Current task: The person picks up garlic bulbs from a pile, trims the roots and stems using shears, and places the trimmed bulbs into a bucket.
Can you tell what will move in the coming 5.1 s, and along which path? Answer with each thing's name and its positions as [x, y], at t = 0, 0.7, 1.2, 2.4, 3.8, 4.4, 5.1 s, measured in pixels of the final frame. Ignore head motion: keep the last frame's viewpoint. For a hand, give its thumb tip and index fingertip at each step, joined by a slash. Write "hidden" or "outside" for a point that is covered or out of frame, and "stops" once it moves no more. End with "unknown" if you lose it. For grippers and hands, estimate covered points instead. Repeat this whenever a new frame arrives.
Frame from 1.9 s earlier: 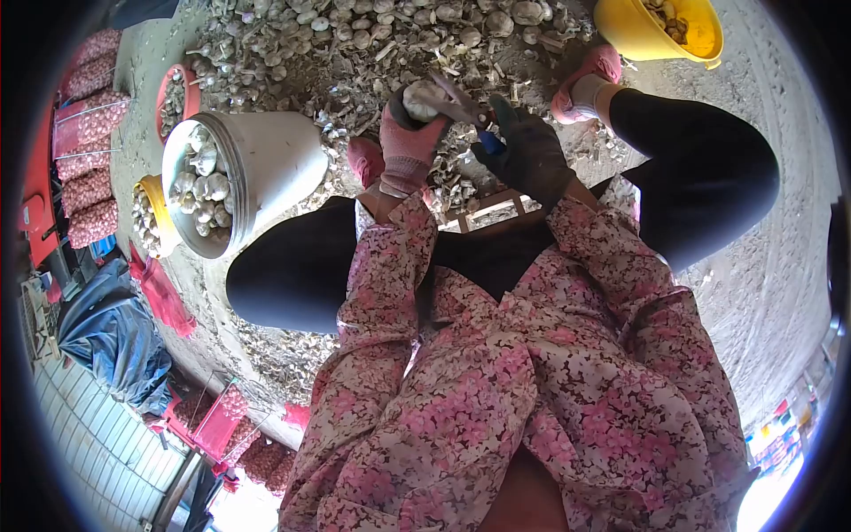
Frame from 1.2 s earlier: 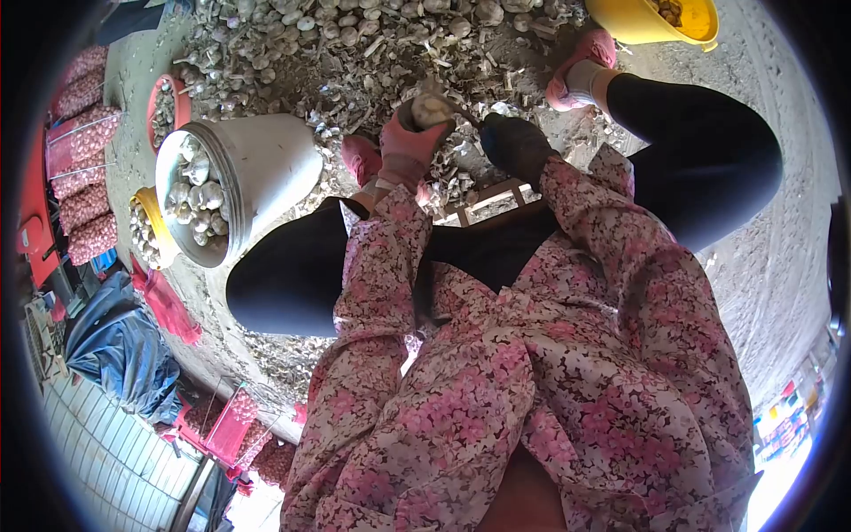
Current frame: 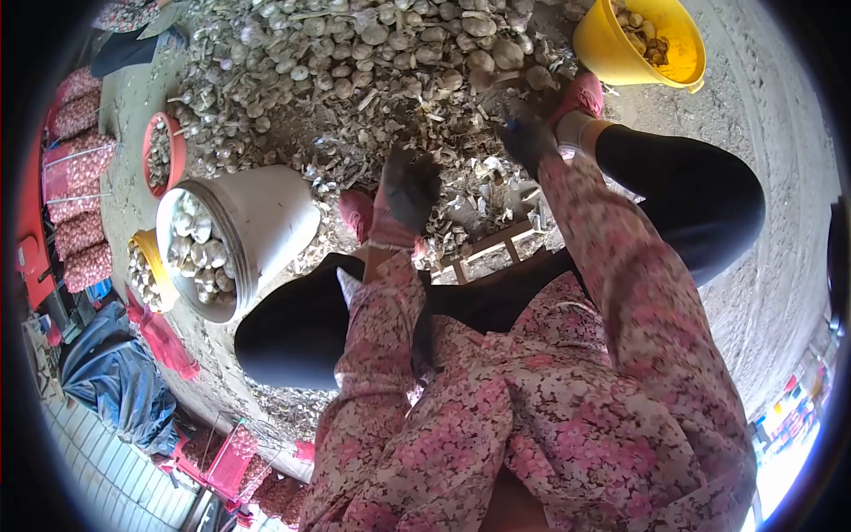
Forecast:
shears with blue and red handles: [497, 120] [469, 188] [467, 183] [507, 148] [474, 173] [464, 197] [488, 209]
garlic bulb: hidden [384, 168] [427, 173] hidden hidden hidden hidden
garlic bulb: hidden hidden hidden hidden [376, 167] [425, 188] [323, 204]
left hand: [387, 157]/[412, 149] [372, 177]/[380, 168] [448, 183]/[425, 156] [210, 281]/[211, 259] [408, 187]/[397, 170] [444, 204]/[421, 172] [350, 215]/[335, 185]
right hand: [499, 127]/[508, 135] [465, 220]/[471, 205] [478, 202]/[487, 164] [490, 165]/[505, 179] [465, 205]/[476, 192] [474, 216]/[479, 178] [499, 225]/[509, 220]

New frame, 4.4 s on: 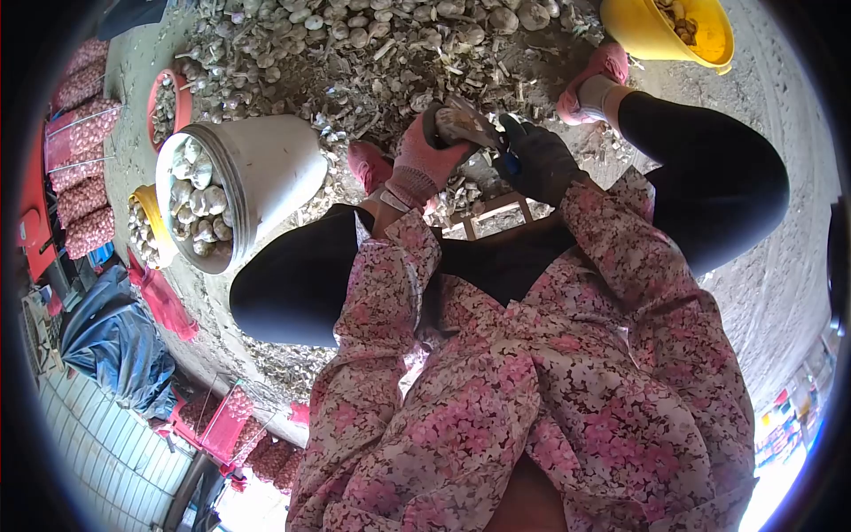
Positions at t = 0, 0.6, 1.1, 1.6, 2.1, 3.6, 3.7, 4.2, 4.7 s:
shears with blue and red handles: [492, 140] [515, 155] [531, 91] [550, 72] [518, 97] [493, 142] [499, 139] [516, 99] [509, 86]
garlic bulb: [452, 125] [342, 130] hidden hidden hidden hidden hidden hidden hidden
garlic bulb: hidden hidden hidden hidden [476, 71] [467, 124] [429, 118] hidden hidden
left hand: [472, 142]/[448, 110] [372, 143]/[357, 110] [396, 77]/[397, 71] [479, 52]/[458, 28] [483, 76]/[472, 58] [481, 139]/[458, 99] [449, 134]/[425, 98] [358, 66]/[356, 60] [432, 50]/[421, 42]
right hand: [502, 159]/[509, 121] [526, 172]/[537, 169] [521, 114]/[521, 123] [535, 86]/[529, 95] [509, 118]/[516, 114] [507, 157]/[514, 153] [504, 163]/[513, 158] [499, 113]/[501, 127] [493, 108]/[500, 116]

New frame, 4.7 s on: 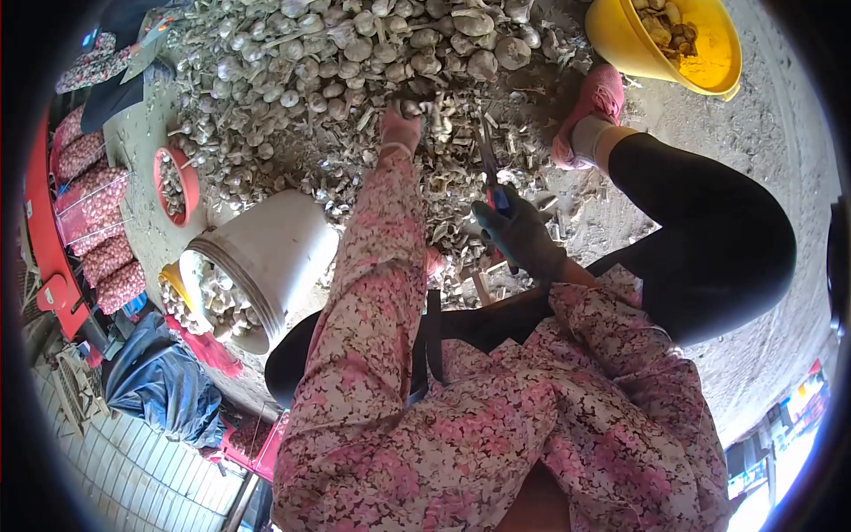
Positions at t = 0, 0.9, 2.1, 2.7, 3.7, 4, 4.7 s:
shears with blue and red handles: [491, 173] [474, 233] [495, 221] [541, 165] [476, 211] [466, 238] [495, 193]
garlic bulb: [411, 106] [428, 224] hidden hidden hidden hidden hidden
large garlic bulb: [481, 64] [481, 64] [481, 64] [481, 64] [420, 180] [417, 216] [377, 232]
left hand: [416, 107]/[403, 99] [449, 235]/[420, 206] [224, 358]/[221, 339] [465, 67]/[461, 69] [456, 197]/[395, 156] [449, 233]/[386, 199] [369, 257]/[362, 217]
right hand: [476, 207]/[485, 207] [490, 248]/[494, 234] [483, 224]/[483, 226] [523, 173]/[514, 181] [482, 242]/[502, 190] [470, 257]/[478, 231] [492, 212]/[500, 209]

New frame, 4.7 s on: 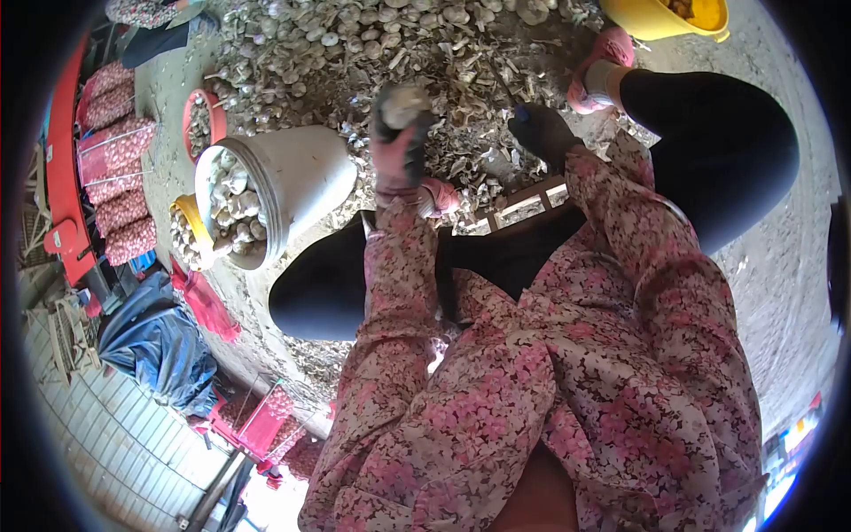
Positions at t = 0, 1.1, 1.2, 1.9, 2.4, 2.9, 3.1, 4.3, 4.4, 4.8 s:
shears with blue and red handles: [515, 106] [506, 93] [491, 91] [485, 126] [478, 116] [517, 89] [532, 88] [490, 120] [489, 120] [497, 116]
garlic bulb: hidden [420, 77] [417, 69] [446, 101] [416, 103] hidden hidden hidden hidden hidden
left hand: [392, 122]/[390, 90] [426, 88]/[414, 68] [423, 86]/[407, 62] [453, 118]/[430, 84] [423, 117]/[402, 92] [389, 110]/[381, 105] [465, 96]/[457, 88] [435, 105]/[448, 99] [434, 104]/[447, 96] [436, 96]/[432, 85]
right hand: [512, 122]/[520, 125] [495, 110]/[507, 102] [487, 112]/[495, 91] [491, 148]/[499, 133] [483, 137]/[489, 135] [512, 84]/[507, 105] [514, 92]/[515, 110] [498, 137]/[507, 131] [493, 136]/[503, 133] [497, 139]/[507, 116]

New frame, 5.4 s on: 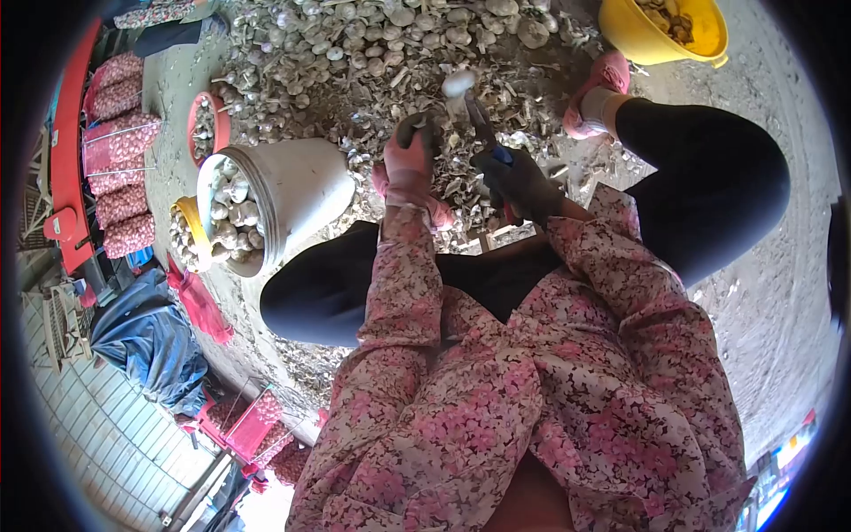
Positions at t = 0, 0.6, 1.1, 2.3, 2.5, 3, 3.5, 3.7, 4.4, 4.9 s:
shears with blue and red handles: [488, 138] [474, 151] [459, 147] [532, 98] [538, 85] [512, 102] [466, 139] [466, 133] [488, 154] [514, 139]
small garlic bulb: [457, 84] [423, 107] [351, 147] hidden hidden hidden hidden hidden hidden hidden
large garlic bulb: hidden hidden hidden hidden [495, 18] [477, 69] [412, 114] [421, 118] [441, 142] [331, 152]
left hand: [438, 129]/[418, 112] [427, 112]/[421, 94] [330, 146]/[357, 149] [509, 8]/[468, 8] [516, 26]/[474, 13] [450, 61]/[483, 64] [430, 128]/[406, 103] [446, 130]/[406, 110] [460, 160]/[432, 126] [338, 168]/[331, 144]
right hand: [478, 161]/[481, 171] [484, 165]/[496, 160] [453, 178]/[458, 187] [511, 105]/[527, 106] [526, 98]/[546, 89] [501, 120]/[511, 111] [478, 160]/[485, 115] [481, 155]/[489, 107] [503, 167]/[504, 151] [508, 163]/[520, 161]

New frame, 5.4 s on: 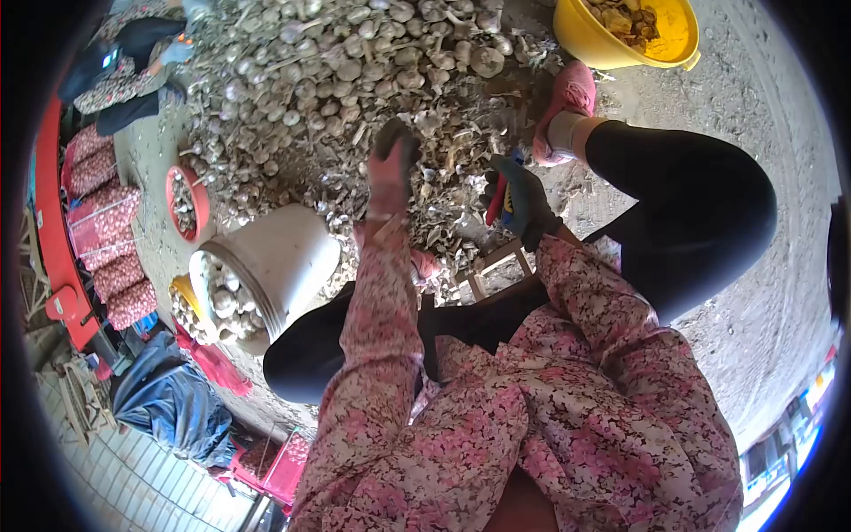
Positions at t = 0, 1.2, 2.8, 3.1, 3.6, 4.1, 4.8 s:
shears with blue and red handles: [512, 157] [461, 171] [483, 175] [491, 149] [482, 139] [447, 189] [455, 196]
large garlic bulb: [487, 61] [404, 140] hidden hidden hidden hidden hidden
garlic bulb: hidden hidden hidden [409, 82] [413, 104] [400, 171] [414, 194]
left hand: [407, 134]/[397, 125] [416, 165]/[381, 122] [344, 182]/[343, 175] [416, 88]/[392, 80] [421, 101]/[403, 94] [417, 189]/[389, 159] [424, 203]/[406, 183]
right hand: [493, 157]/[490, 167] [464, 209]/[477, 160] [479, 157]/[456, 189] [479, 151]/[470, 167] [464, 163]/[470, 164] [460, 215]/[471, 168] [469, 209]/[478, 205]

